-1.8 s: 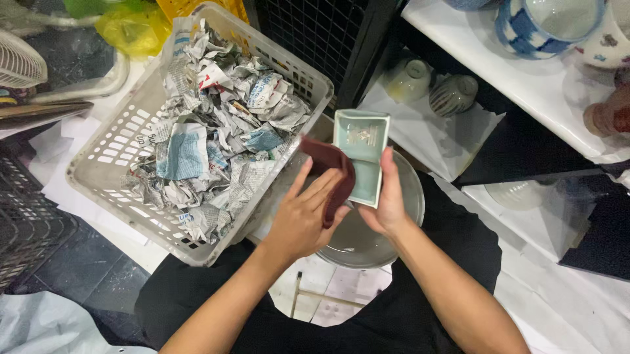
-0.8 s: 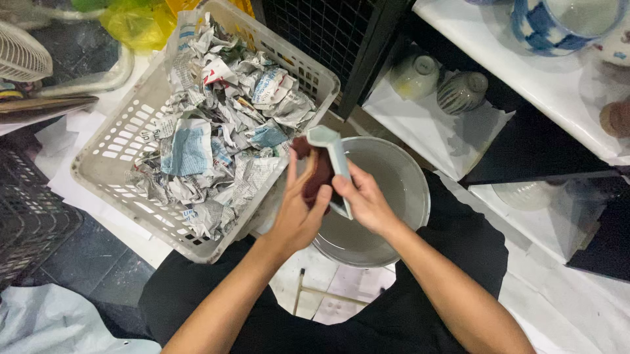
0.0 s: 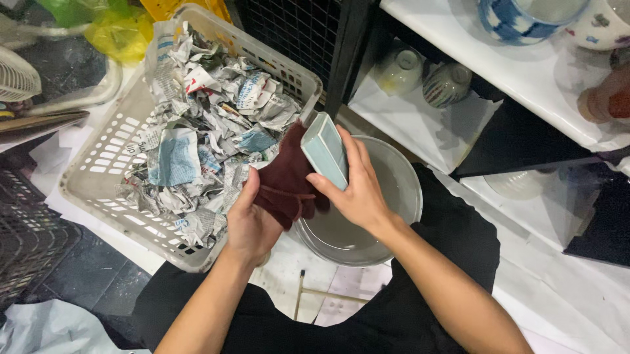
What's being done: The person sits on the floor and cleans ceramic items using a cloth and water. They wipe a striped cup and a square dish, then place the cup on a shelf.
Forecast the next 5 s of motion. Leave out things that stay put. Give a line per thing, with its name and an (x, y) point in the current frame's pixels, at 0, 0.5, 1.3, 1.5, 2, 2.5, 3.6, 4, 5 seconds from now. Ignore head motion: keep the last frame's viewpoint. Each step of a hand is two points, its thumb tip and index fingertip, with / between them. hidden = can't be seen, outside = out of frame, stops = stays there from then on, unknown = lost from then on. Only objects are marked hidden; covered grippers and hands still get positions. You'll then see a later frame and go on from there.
pale green rectangular divided dish: (325, 152) (317, 179) (292, 179) (291, 184) (263, 182) (262, 180) (285, 182) (293, 186) (296, 183)
maroon cloth: (289, 182) (296, 172) (285, 152) (309, 146) (314, 182) (312, 173) (305, 185) (317, 187) (324, 182)
left hand: (249, 166)/(295, 154) (270, 180)/(289, 154) (300, 177)/(298, 153) (280, 176)/(304, 167) (243, 181)/(273, 157) (244, 178)/(271, 156) (276, 167)/(305, 159) (276, 160)/(310, 159) (273, 156)/(311, 152)
right hand: (311, 178)/(341, 125) (301, 186)/(324, 144) (297, 211)/(292, 183) (322, 188)/(325, 153) (331, 214)/(330, 215) (339, 204)/(334, 190) (303, 235)/(303, 222) (303, 236)/(315, 213) (308, 233)/(322, 204)

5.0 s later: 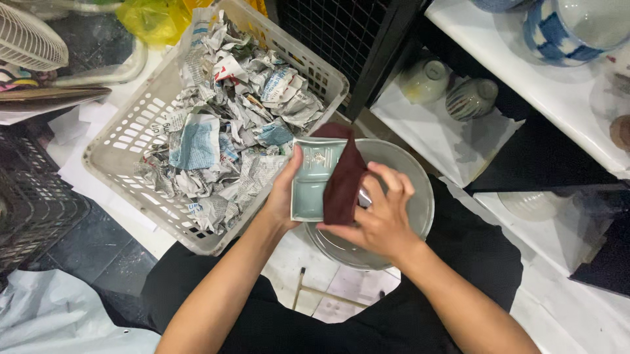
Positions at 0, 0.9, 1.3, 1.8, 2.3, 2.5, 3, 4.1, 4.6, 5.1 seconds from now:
pale green rectangular divided dish: (315, 179) (313, 170) (321, 174) (300, 164) (313, 173) (323, 176) (377, 142) (340, 162) (345, 165) (328, 194)
maroon cloth: (344, 180) (355, 173) (353, 181) (351, 166) (274, 163) (286, 158) (246, 139) (308, 181) (309, 188) (300, 178)
left hand: (296, 149)/(332, 150) (306, 151)/(312, 144) (314, 155)/(315, 149) (286, 141)/(293, 131) (303, 150)/(308, 131) (317, 156)/(321, 138) (182, 152)/(214, 113) (320, 185)/(327, 163) (312, 180)/(322, 168) (304, 174)/(313, 156)
right hand: (323, 229)/(340, 202) (332, 198)/(349, 155) (333, 188)/(333, 173) (349, 169)/(343, 155) (357, 173)/(353, 156) (338, 188)/(334, 176) (386, 156)/(374, 143) (349, 172)/(351, 157) (355, 176)/(354, 161) (339, 199)/(339, 193)

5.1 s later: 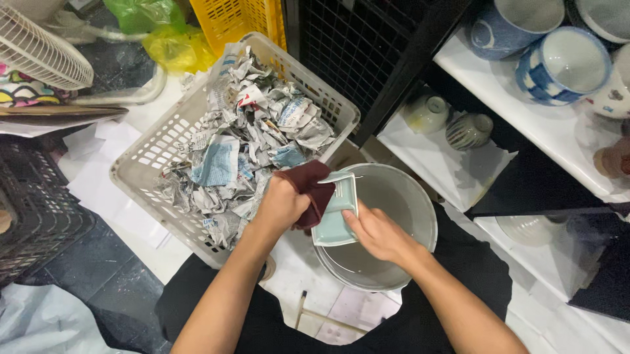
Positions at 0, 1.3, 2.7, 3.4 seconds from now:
pale green rectangular divided dish: (336, 208) (373, 215) (377, 221) (369, 219)
maroon cloth: (311, 192) (331, 230) (344, 226) (353, 239)
left hand: (315, 189)/(324, 173) (341, 225)/(356, 214) (357, 227)/(367, 206) (364, 235)/(368, 216)
right hand: (346, 213)/(345, 208) (389, 193)/(373, 170) (385, 195)/(365, 178) (375, 197)/(356, 184)

